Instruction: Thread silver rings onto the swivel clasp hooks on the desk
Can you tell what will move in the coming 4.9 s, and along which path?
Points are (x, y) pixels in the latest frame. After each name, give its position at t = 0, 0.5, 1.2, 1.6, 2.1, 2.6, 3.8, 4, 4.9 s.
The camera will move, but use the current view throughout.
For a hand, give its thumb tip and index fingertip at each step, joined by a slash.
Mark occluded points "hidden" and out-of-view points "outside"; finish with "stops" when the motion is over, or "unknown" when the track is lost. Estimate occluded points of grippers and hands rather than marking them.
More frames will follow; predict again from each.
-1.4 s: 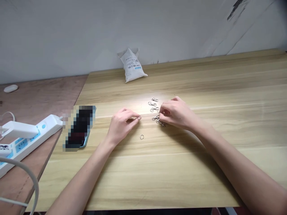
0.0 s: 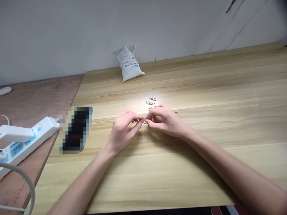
silver split ring: (144, 120) (144, 119) (144, 118) (144, 119) (145, 119) (142, 117) (138, 116) (138, 116) (136, 115)
silver swivel clasp hook: (147, 121) (146, 113) (148, 111) (146, 114) (146, 115) (147, 115) (138, 130) stops
left hand: (143, 121)/(144, 121) (141, 121)/(144, 121) (142, 121)/(144, 121) (143, 120)/(144, 120) (144, 121)/(145, 120) (139, 119)/(141, 118) (136, 117)/(138, 118) (135, 116)/(136, 117) (134, 115)/(135, 117)
right hand: (149, 121)/(150, 124) (144, 118)/(147, 120) (147, 115)/(149, 115) (149, 116)/(147, 116) (147, 117)/(146, 116) (149, 116)/(147, 116) (148, 119)/(147, 121) (146, 122)/(145, 125) (141, 131)/(133, 128)

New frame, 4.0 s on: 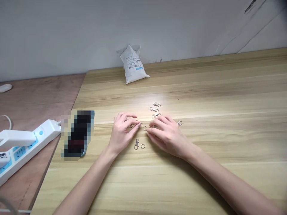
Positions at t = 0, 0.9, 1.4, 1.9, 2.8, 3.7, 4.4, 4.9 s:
silver swivel clasp hook: (137, 144) (140, 139) (142, 136) (144, 130) (146, 125) (146, 126) (150, 122) (147, 123)
right hand: (149, 132)/(148, 134) (144, 140)/(136, 136) (148, 132)/(145, 134) (148, 128)/(149, 131) (155, 125)/(152, 128) (153, 127)/(147, 128) (154, 123)/(153, 125) (151, 125)/(149, 127)

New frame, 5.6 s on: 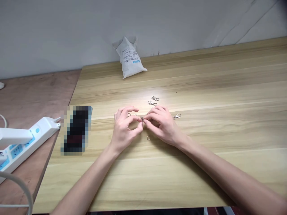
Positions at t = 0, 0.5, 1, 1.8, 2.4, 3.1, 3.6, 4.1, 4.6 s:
silver swivel clasp hook: (143, 119) (144, 120) (145, 124) (144, 124) (145, 127) (143, 119) (144, 118) (144, 117) (145, 120)
right hand: (146, 120)/(146, 123) (148, 121)/(148, 123) (148, 122)/(148, 123) (146, 127)/(146, 124) (147, 127)/(147, 126) (147, 121)/(147, 123) (150, 119)/(145, 121) stops

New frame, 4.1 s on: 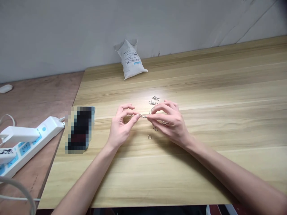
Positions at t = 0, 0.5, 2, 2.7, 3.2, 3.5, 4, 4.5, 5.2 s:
silver split ring: (141, 116) (145, 119) (144, 123) (142, 130) (150, 112) (149, 113) hidden hidden hidden
silver swivel clasp hook: (145, 116) (146, 119) (145, 124) (142, 131) (154, 108) (154, 109) (156, 108) hidden hidden
silver split ring: hidden hidden (135, 116) (135, 116) (135, 116) (136, 113) (144, 111) (143, 112) (142, 114)
left hand: (139, 116)/(139, 117) (142, 120)/(143, 119) (139, 122)/(142, 122) (138, 127)/(141, 130) (132, 117)/(135, 114) (136, 116)/(139, 110) (141, 117)/(145, 108) (140, 116)/(144, 109) (141, 113)/(143, 111)
right hand: (151, 118)/(147, 118) (152, 119)/(148, 120) (154, 121)/(147, 122) (153, 124)/(146, 126) (163, 104)/(160, 105) (163, 100)/(160, 98) (162, 107)/(159, 107) (158, 114)/(156, 111) (154, 116)/(154, 118)

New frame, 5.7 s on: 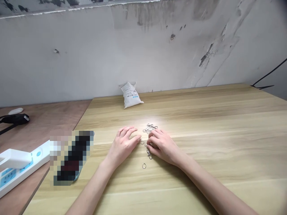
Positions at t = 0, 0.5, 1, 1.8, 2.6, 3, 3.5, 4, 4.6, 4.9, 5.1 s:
silver swivel clasp hook: (147, 145) (147, 144) (146, 144) (145, 140) (145, 139) (144, 139) (144, 142) hidden hidden hidden (143, 145)
left hand: (137, 139)/(140, 139) (143, 142)/(144, 143) (140, 140)/(142, 142) (138, 139)/(140, 138) (139, 140)/(141, 140) (139, 141)/(141, 142) (140, 143)/(142, 144) (140, 143)/(141, 144) (141, 144)/(141, 142) (140, 144)/(140, 145) (138, 144)/(138, 146)
right hand: (149, 144)/(149, 146) (148, 143)/(148, 145) (149, 143)/(148, 145) (148, 141)/(146, 141) (149, 138)/(148, 140) (149, 139)/(147, 140) (145, 144)/(143, 141) (146, 144)/(142, 142) (147, 144)/(143, 145) (146, 144)/(142, 145) (146, 147)/(143, 149)

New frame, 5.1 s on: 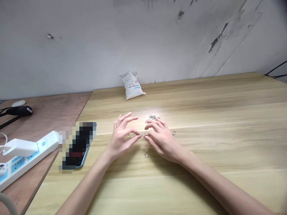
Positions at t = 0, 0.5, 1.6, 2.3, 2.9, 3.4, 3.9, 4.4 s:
silver split ring: (146, 155) (146, 155) (147, 153) (141, 135) (141, 136) (142, 137) (143, 139) (142, 139)
silver split ring: (143, 136) (146, 122) stops
silver swivel clasp hook: (145, 136) (152, 122) (153, 123) (153, 123) (153, 123) (153, 123) (153, 123) hidden
silver swivel clasp hook: (174, 133) hidden (169, 139) (147, 134) (144, 138) (146, 138) (144, 144) (144, 141)
left hand: (140, 135)/(140, 137) (142, 143)/(142, 136) (146, 151)/(144, 152) (140, 138)/(140, 140) (139, 136)/(140, 138) (138, 137)/(140, 138) (139, 139)/(142, 141) (138, 138)/(139, 140)
right hand: (148, 137)/(145, 140) (156, 123)/(154, 122) (175, 138)/(173, 140) (152, 133)/(149, 134) (149, 138)/(147, 142) (149, 139)/(149, 144) (155, 129)/(153, 132) (143, 142)/(147, 139)

